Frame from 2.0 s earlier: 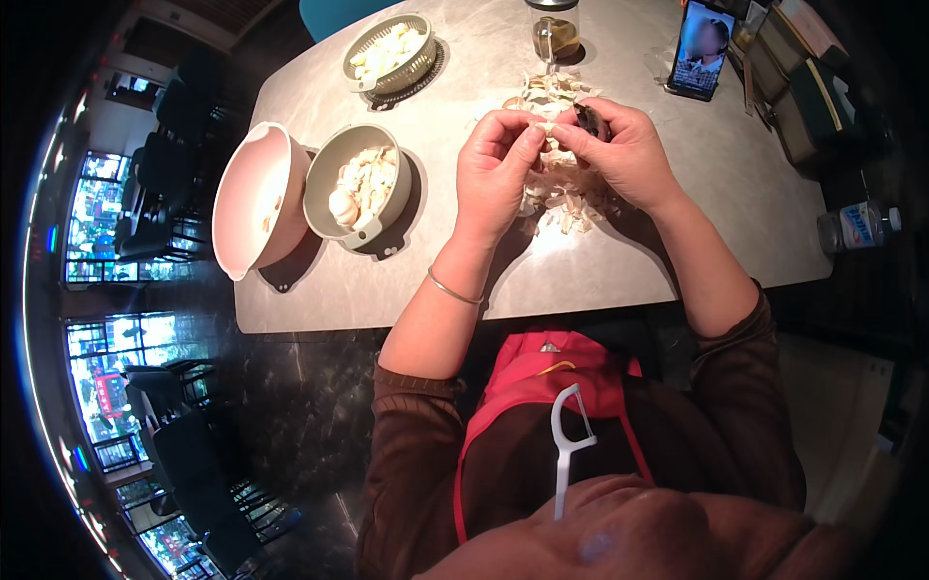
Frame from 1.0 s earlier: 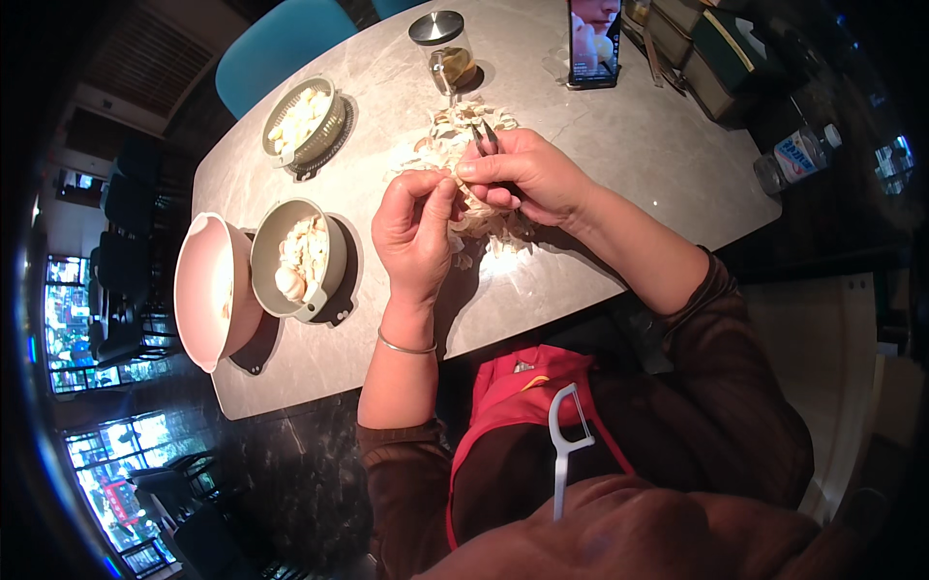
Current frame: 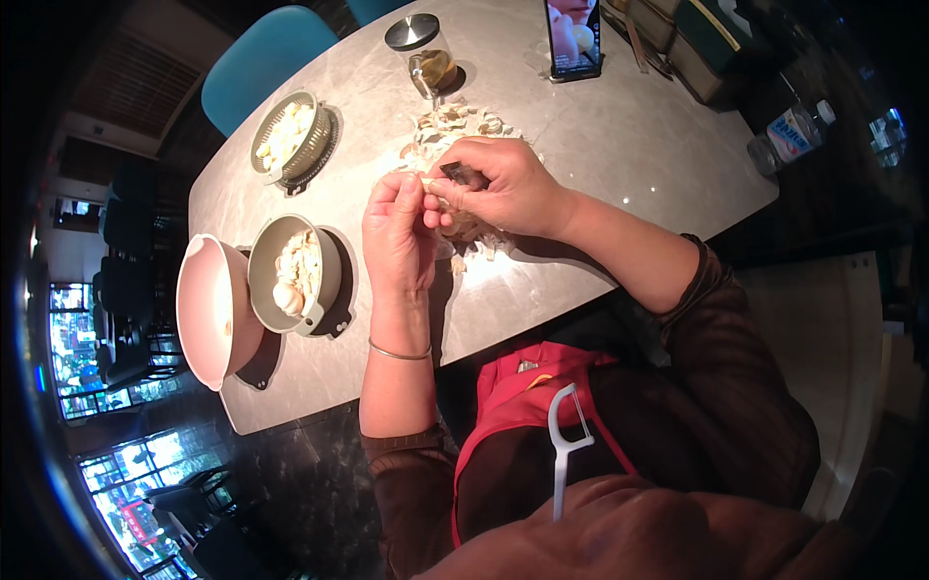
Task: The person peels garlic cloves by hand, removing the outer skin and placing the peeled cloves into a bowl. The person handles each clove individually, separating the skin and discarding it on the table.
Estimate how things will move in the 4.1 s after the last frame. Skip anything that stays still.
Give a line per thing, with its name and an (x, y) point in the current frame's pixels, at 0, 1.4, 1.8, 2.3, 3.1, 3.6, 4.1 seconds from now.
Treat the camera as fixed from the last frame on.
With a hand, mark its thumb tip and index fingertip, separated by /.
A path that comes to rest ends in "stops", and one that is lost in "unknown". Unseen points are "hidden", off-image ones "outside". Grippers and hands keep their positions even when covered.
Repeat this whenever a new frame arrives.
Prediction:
small black metal snips: (464, 175) (488, 140) (477, 157) (478, 155) (478, 151) (478, 151) (471, 162)
garlic clove: (425, 183) (410, 174) (433, 172) (434, 179) (442, 170) (436, 174) (427, 181)
left hand: (406, 175)/(418, 182) (387, 178)/(400, 169) (418, 174)/(421, 164) (408, 178)/(413, 180) (384, 178)/(395, 184) (400, 178)/(394, 161) (417, 185)/(415, 173)
right hand: (440, 190)/(437, 177) (456, 153)/(474, 157) (444, 180)/(438, 170) (441, 182)/(434, 176) (444, 176)/(434, 156) (447, 177)/(437, 162) (444, 185)/(440, 178)

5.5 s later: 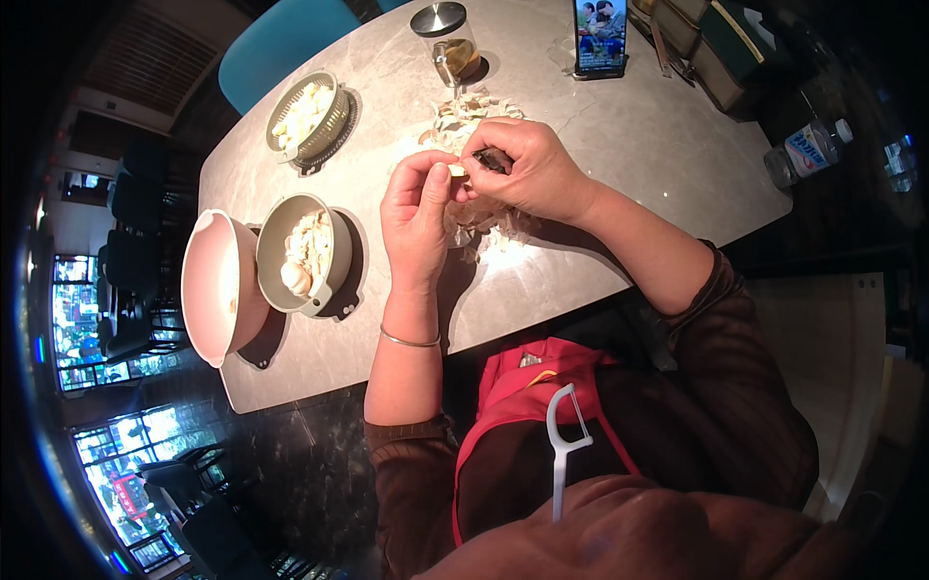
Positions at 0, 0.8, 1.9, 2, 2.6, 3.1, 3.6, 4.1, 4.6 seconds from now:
small black metal snips: (493, 159) (495, 153) (524, 132) (523, 133) (476, 140) (464, 157) (458, 160) (462, 157) (468, 157)
garlic clove: (456, 170) (436, 155) (436, 152) (436, 152) (429, 152) (426, 158) (427, 173) (424, 156) (436, 153)
left hand: (442, 167)/(449, 158) (430, 162)/(433, 150) (430, 162)/(436, 132) (431, 160)/(436, 131) (431, 164)/(417, 136) (432, 165)/(415, 147) (442, 168)/(430, 150) (416, 161)/(419, 141) (434, 165)/(430, 136)
right hand: (467, 169)/(469, 165) (467, 161)/(474, 163) (484, 143)/(489, 143) (484, 142)/(490, 143) (468, 162)/(456, 128) (463, 180)/(440, 143) (464, 175)/(446, 152) (463, 172)/(448, 149) (461, 174)/(447, 141)

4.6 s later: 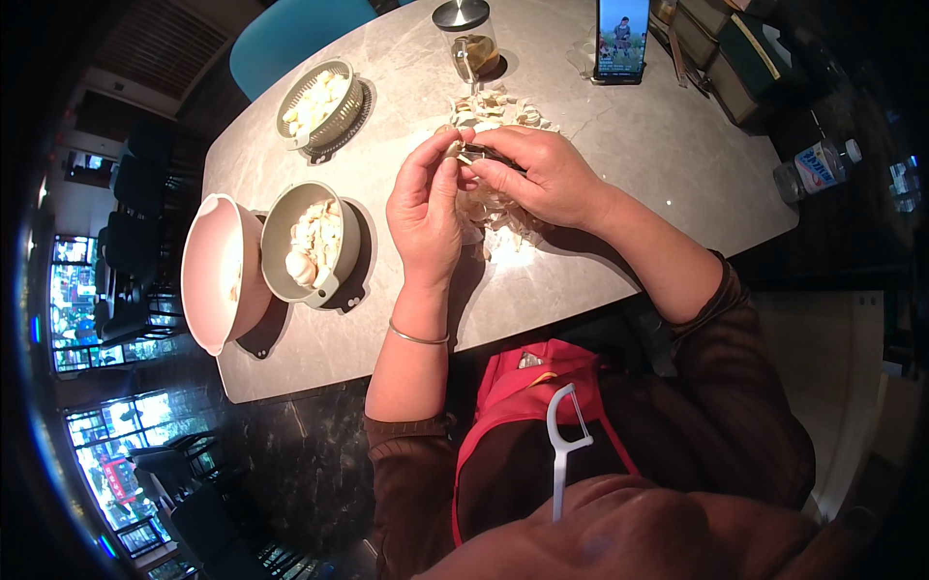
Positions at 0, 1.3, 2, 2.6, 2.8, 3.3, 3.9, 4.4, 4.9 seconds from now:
small black metal snips: (486, 154) (494, 152) (488, 142) (509, 136) (510, 133) (508, 137) (508, 131) (516, 125) (511, 132)
garlic clove: (454, 148) (462, 148) (458, 150) (469, 155) (472, 157) (480, 162) (454, 157) (446, 159) (438, 162)
left hand: (452, 160)/(449, 131) (466, 162)/(458, 142) (463, 160)/(451, 145) (480, 172)/(474, 153) (477, 171)/(474, 152) (481, 172)/(474, 155) (452, 161)/(445, 145) (445, 163)/(436, 142) (442, 166)/(433, 149)
right hand: (479, 170)/(465, 137) (483, 166)/(472, 138) (486, 156)/(481, 142) (479, 160)/(490, 148) (483, 155)/(486, 152) (485, 155)/(493, 154) (491, 154)/(494, 150) (492, 143)/(503, 142) (485, 147)/(493, 141)

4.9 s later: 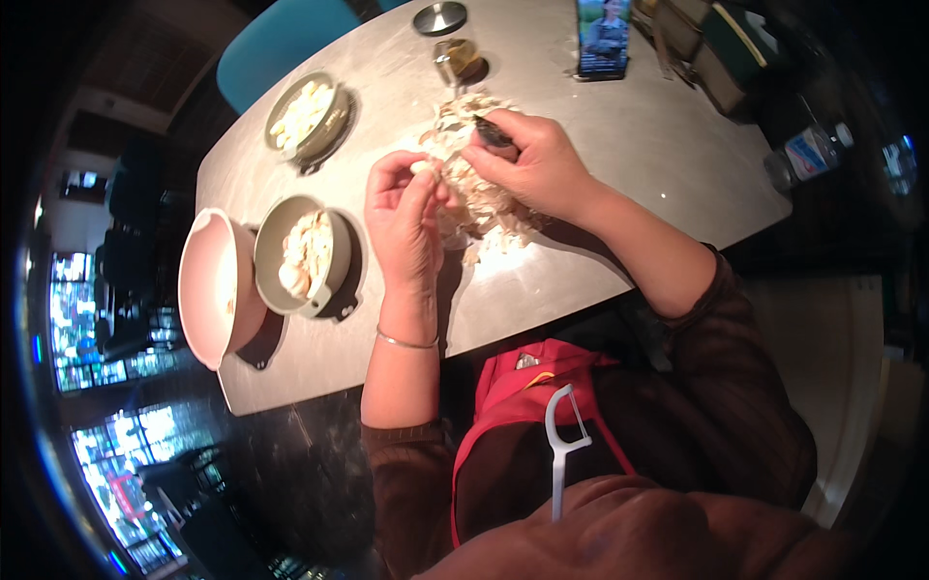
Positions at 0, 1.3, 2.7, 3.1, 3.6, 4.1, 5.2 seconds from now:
small black metal snips: (493, 135) (462, 156) (470, 156) (474, 141) (485, 150) (480, 156) (490, 149)
garlic clove: (422, 168) (452, 164) (444, 155) (433, 153) (420, 155) (404, 161) hidden
left hand: (426, 173)/(417, 156) (453, 168)/(450, 152) (437, 158)/(438, 138) (421, 159)/(425, 138) (399, 160)/(410, 144) (403, 163)/(409, 146) (249, 184)/(241, 170)
right hand: (468, 151)/(477, 145) (469, 166)/(465, 159) (467, 170)/(455, 147) (471, 157)/(468, 143) (468, 164)/(467, 138) (466, 170)/(467, 144) (478, 163)/(477, 141)

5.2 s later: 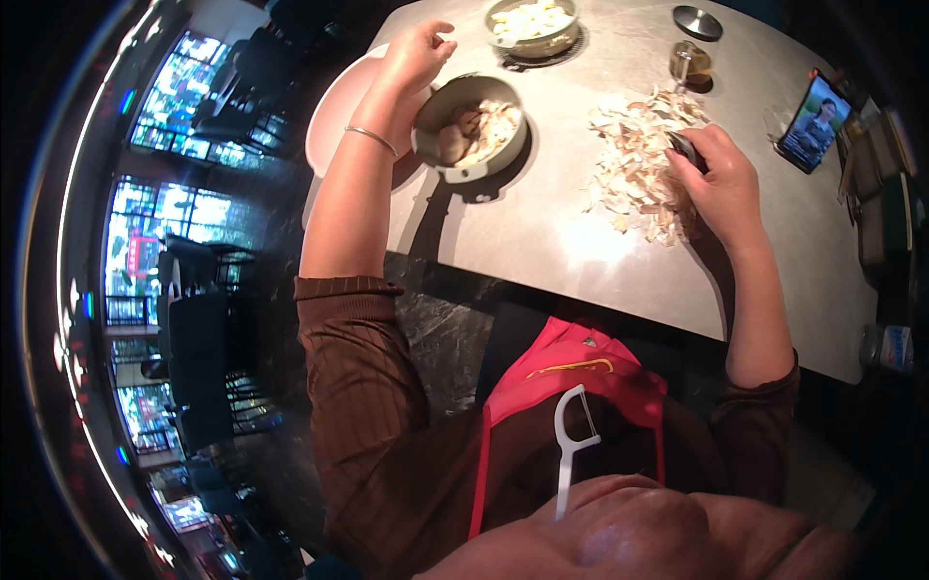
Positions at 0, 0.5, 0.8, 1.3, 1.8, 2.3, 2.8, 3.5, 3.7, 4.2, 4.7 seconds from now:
small black metal snips: (688, 151) (684, 154) (673, 153) (665, 152) (667, 150) (707, 141) (705, 153) (714, 160) stops
garlic clove: hidden hidden hidden hidden (508, 83) (676, 127) (666, 147) (666, 137) (668, 144) (663, 142) (668, 152)
left hand: (454, 45)/(451, 30) (462, 115)/(463, 114) (471, 114)/(469, 122) (460, 110)/(461, 108) (508, 93)/(514, 81) (666, 141)/(679, 110) (664, 156)/(670, 131) (656, 142)/(653, 156) (657, 147)/(656, 159) (655, 155)/(656, 139) (659, 160)/(664, 150)
right hand: (673, 155)/(681, 138) (670, 158)/(675, 140) (664, 163)/(673, 154) (656, 162)/(664, 147) (655, 157)/(665, 141) (673, 135)/(679, 132) (672, 145)/(679, 150) (677, 146)/(678, 152) (679, 146)/(680, 154) (676, 141)/(677, 144) (678, 147)/(676, 146)

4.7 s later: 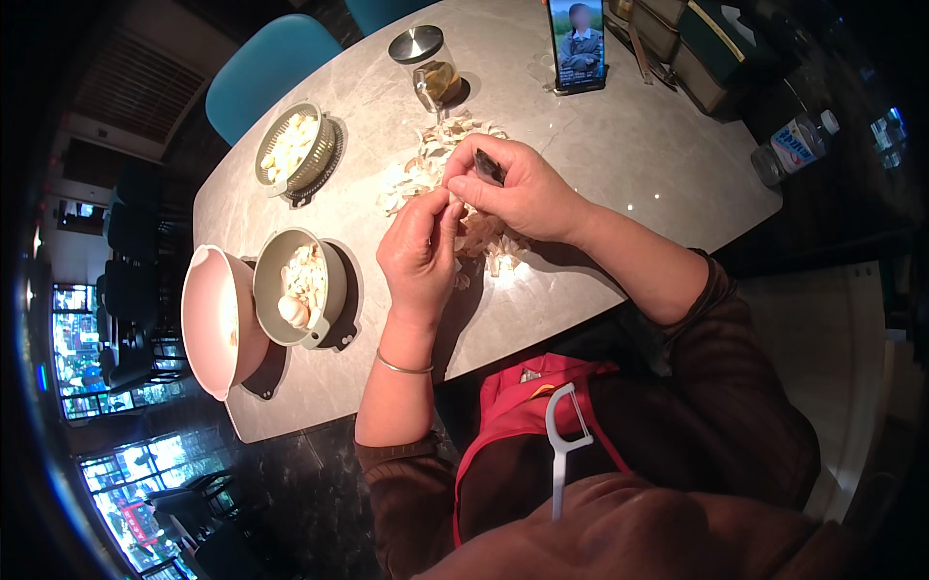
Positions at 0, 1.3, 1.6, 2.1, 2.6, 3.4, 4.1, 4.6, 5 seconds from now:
small black metal snips: (489, 167) (498, 189) (488, 184) (497, 174) (495, 174) (484, 175) (496, 165) (487, 166) (485, 168)
garlic clove: (451, 196) (464, 216) (460, 206) (458, 201) (451, 198) (452, 201) (429, 183) (450, 190) (438, 188)
left hand: (452, 206)/(449, 194) (459, 222)/(464, 207) (463, 212)/(466, 196) (463, 210)/(458, 204) (456, 208)/(446, 205) (451, 210)/(443, 200) (432, 189)/(444, 176) (450, 202)/(453, 179) (437, 193)/(443, 175)
right hand: (453, 187)/(453, 186) (460, 205)/(452, 209) (458, 196)/(450, 199) (462, 194)/(449, 192) (460, 194)/(462, 196) (457, 191)/(476, 194) (459, 181)/(475, 182) stops

